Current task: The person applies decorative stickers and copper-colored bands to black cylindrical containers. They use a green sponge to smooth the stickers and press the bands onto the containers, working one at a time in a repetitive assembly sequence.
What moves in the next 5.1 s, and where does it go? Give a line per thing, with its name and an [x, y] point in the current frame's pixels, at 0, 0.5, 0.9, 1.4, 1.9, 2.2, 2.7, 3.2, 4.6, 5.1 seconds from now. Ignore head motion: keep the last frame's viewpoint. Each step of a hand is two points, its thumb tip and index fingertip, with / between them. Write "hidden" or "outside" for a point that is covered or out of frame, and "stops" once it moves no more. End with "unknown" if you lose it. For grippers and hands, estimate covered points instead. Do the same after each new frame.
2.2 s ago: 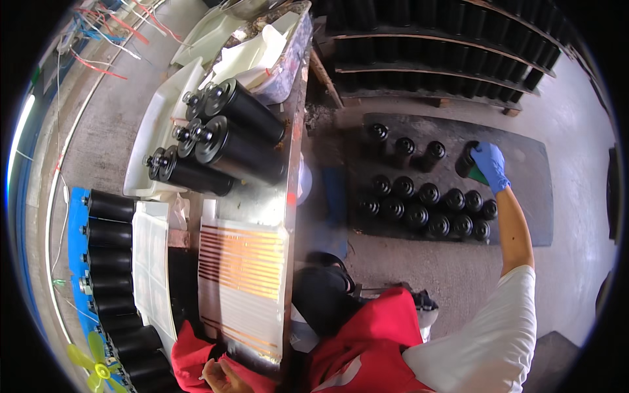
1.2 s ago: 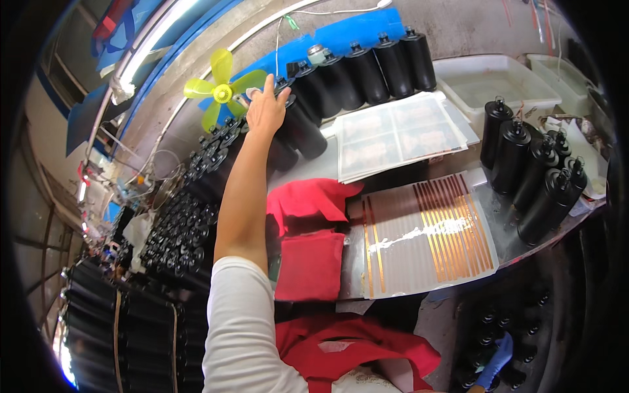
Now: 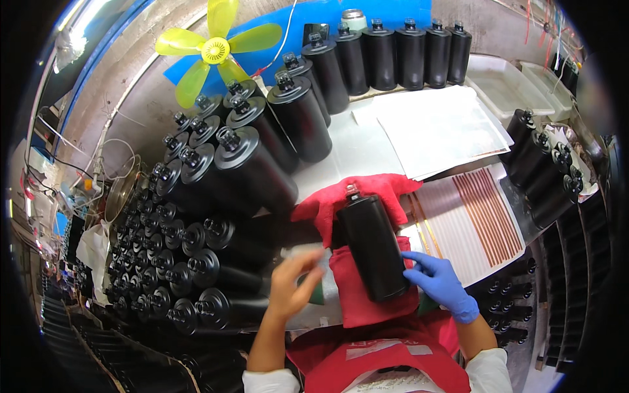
black bottle: [374, 246] [371, 242] [371, 242] [371, 242] [370, 245] [361, 250] [366, 248] [366, 250] [363, 249] [359, 252]
green scraper pad: [428, 304] [454, 329] [449, 332] [461, 318] [453, 279] [437, 229] [435, 197] [409, 120] [475, 153] [587, 127]
translucent white cover sheet: [439, 130] [439, 130] [439, 130] [439, 130] [439, 130] [439, 130] [439, 130] [436, 140] [457, 107] [563, 75]
left hand: [321, 271]/[320, 256] [306, 333]/[308, 336] [309, 333]/[309, 338] [280, 350]/[273, 354] [375, 256]/[355, 228] [371, 265]/[339, 230] [379, 269]/[346, 232] [381, 268]/[345, 232] [370, 267]/[340, 232] [361, 267]/[332, 236]
right hand: [407, 276]/[404, 256] [445, 322]/[446, 317] [430, 314]/[431, 311] [449, 301]/[447, 296] [390, 271]/[399, 235] [418, 194]/[418, 185] [413, 167]/[415, 162] [390, 96]/[382, 94] [453, 131]/[462, 118] [592, 94]/[585, 93]

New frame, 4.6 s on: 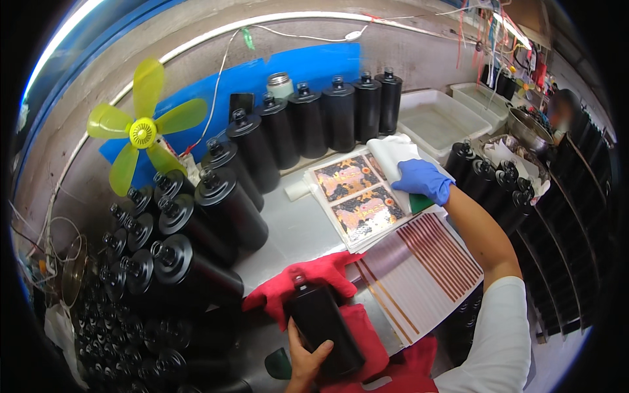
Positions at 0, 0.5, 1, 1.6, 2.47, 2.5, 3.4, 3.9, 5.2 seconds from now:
black bottle: [322, 327] [321, 328] [320, 330] [323, 330] [319, 330] [320, 330] [323, 330] [320, 331] [308, 326]
green scraper pad: [420, 202] [534, 139] [428, 239] [439, 234] [414, 184] [419, 188] [454, 200] [444, 220] hidden
translucent white cover sheet: [395, 159] [503, 96] [504, 147] stops
decorative label sticker: hidden [415, 190] [415, 190] [415, 190] [415, 190] [415, 190] [415, 190] [420, 191] [351, 371]
left hand: [334, 342]/[296, 312] [325, 344]/[289, 316] [323, 344]/[294, 312] [331, 342]/[297, 312] [331, 345]/[296, 314] [331, 345]/[295, 315] [329, 345]/[297, 314] [326, 342]/[294, 313] [292, 387]/[314, 337]
right hand: [394, 187]/[402, 170] [537, 105]/[529, 106] [411, 207]/[418, 205] [427, 200]/[424, 188] [424, 174]/[417, 170] [418, 181]/[414, 171] [454, 167]/[446, 175] [440, 189]/[438, 191] [370, 349]/[361, 329]

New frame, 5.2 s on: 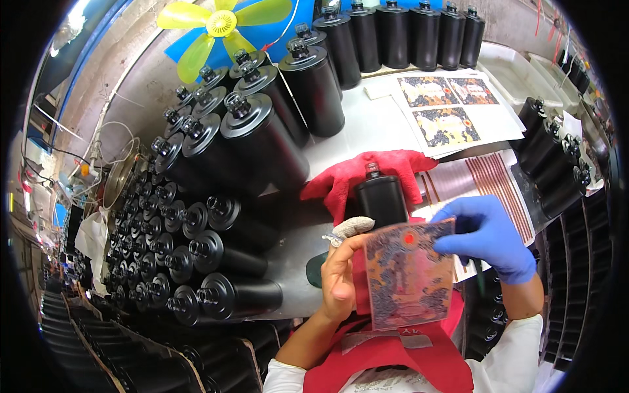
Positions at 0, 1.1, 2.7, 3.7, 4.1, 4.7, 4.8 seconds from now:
black bottle: [381, 204] [381, 204] [381, 204] [379, 215] [381, 221] [385, 230] [388, 228]
green scraper pad: hidden [433, 224] [447, 295] [423, 271] [427, 263] [440, 295] [446, 294]
decorative label sticker: [410, 275] [382, 219] [388, 233] [382, 222] [383, 225] [386, 233] [389, 231]
left hand: [342, 281]/[374, 235] [355, 204]/[355, 205] [371, 285]/[366, 287] [373, 241]/[351, 203] [369, 229]/[343, 194] [373, 282]/[357, 236] [368, 284]/[351, 238]
right hand: [438, 249]/[431, 226] [399, 191]/[400, 193] [416, 272]/[421, 276] [397, 244]/[408, 193] [399, 233]/[407, 181] [411, 270]/[413, 224] [417, 266]/[420, 221]

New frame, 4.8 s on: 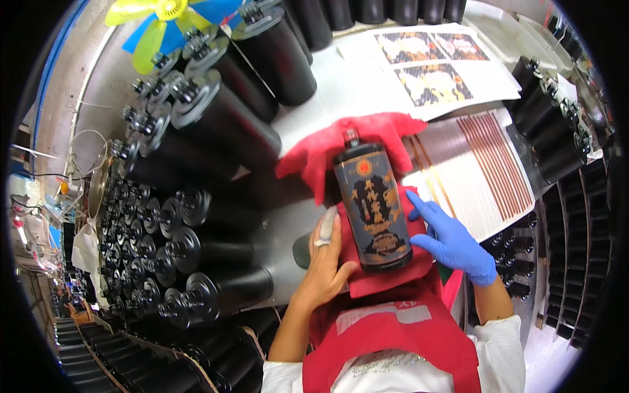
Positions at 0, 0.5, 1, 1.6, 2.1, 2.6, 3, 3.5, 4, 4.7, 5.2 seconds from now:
green scraper pad: [444, 272] hidden hidden hidden [441, 261] [454, 221] [430, 219] [479, 164] [355, 188] [406, 189] [408, 207]
green scraper pad: [303, 251] [303, 251] [303, 251] [303, 251] [303, 251] [309, 251] [310, 255] [298, 257] [293, 260] [330, 204] [338, 222]
decorative label sticker: [374, 207] [373, 196] [366, 191] [365, 200] [370, 207] stops
left hand: [358, 265]/[334, 216] [357, 237]/[317, 188] [364, 235]/[317, 189] [351, 244]/[319, 193] [361, 255]/[337, 202] [319, 257]/[296, 236] [322, 258]/[300, 242] [302, 253]/[289, 240] [292, 251]/[283, 242] [326, 189]/[323, 183] [331, 208]/[326, 201]
right hand: [410, 242]/[410, 191] [386, 210]/[388, 153] [385, 211]/[383, 151] [402, 232]/[403, 173] [404, 245]/[399, 188] [451, 171]/[442, 169] [450, 216]/[440, 194] [475, 168]/[474, 142] [385, 205]/[367, 201] [403, 175]/[400, 159] [407, 195]/[407, 175]

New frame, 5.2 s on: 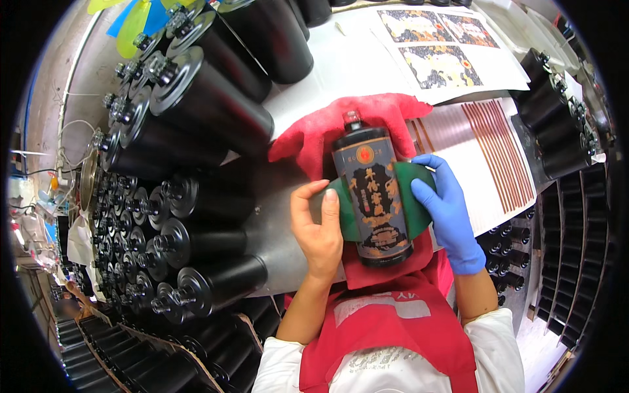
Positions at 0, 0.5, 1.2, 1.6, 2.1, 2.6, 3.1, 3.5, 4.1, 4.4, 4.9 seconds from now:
black bottle: [372, 195] [372, 195] [366, 197] [367, 195] [354, 198] [370, 193] [375, 194] [376, 194] [368, 197] stops
green scraper pad: [414, 196] [402, 214] [410, 189] [402, 242] [380, 169] [384, 267] [389, 294] [374, 284] [474, 252] [456, 268] [485, 287]
green scraper pad: [339, 208] [359, 227] [333, 218] [307, 232] [304, 239] stops
decorative label sticker: [374, 198] [374, 198] [368, 199] [369, 199] [357, 202] [378, 193] [387, 195] [388, 197] [376, 197] stops
copper-colored band: [429, 142] [429, 142] [429, 142] [429, 142] [429, 142] [429, 142] [429, 142] [429, 142] [429, 142] [429, 142] [463, 189]
left hand: [332, 193]/[326, 186] [354, 211]/[344, 201] [331, 214]/[324, 207] [302, 227]/[293, 216] [350, 253]/[325, 216] [369, 255]/[332, 227] [384, 261]/[336, 236] [387, 264]/[329, 237] [380, 268]/[316, 224] [380, 268]/[321, 217] [383, 270]/[335, 210]
right hand: [414, 184]/[414, 162] [404, 205]/[413, 176] [409, 180]/[417, 156] [409, 247]/[418, 243] [396, 183]/[398, 174] [406, 269]/[401, 261] [409, 276]/[402, 266] [393, 276]/[381, 265] [479, 248]/[476, 243] [461, 234]/[456, 244] [485, 254]/[478, 248]

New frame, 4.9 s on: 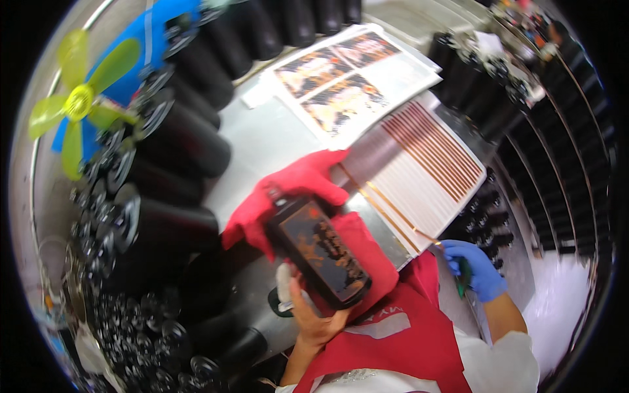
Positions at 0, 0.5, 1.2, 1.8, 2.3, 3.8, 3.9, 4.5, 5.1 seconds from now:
black bottle: [317, 252] [286, 251] [286, 251] [286, 251] [286, 251] [315, 247] [315, 248] [310, 248] [314, 253]
green scraper pad: [463, 276] [488, 267] [433, 176] [429, 164] [427, 165] [407, 177] [406, 176] [395, 190] [370, 217]
decorative label sticker: [323, 252] [333, 255] [333, 255] [333, 255] [333, 255] [325, 255] [322, 257] [305, 258] hidden
copper-colored band: [398, 213] [381, 278] [327, 201] [328, 190] [326, 191] [321, 203] [321, 203] [309, 209] [293, 219]
left hand: [358, 305]/[291, 277] [363, 295]/[356, 246] [273, 244]/[268, 239] [276, 231]/[272, 229] [273, 230]/[266, 233] [355, 290]/[316, 273] [354, 292]/[311, 274] [368, 291]/[360, 278] [367, 305]/[332, 287]
right hand: [450, 248]/[442, 246] [461, 238]/[434, 245] [395, 148]/[398, 152] [395, 138]/[399, 144] [396, 140]/[399, 145] [366, 159]/[372, 163] [365, 160]/[371, 164] [348, 174]/[354, 176] [318, 201]/[324, 202]

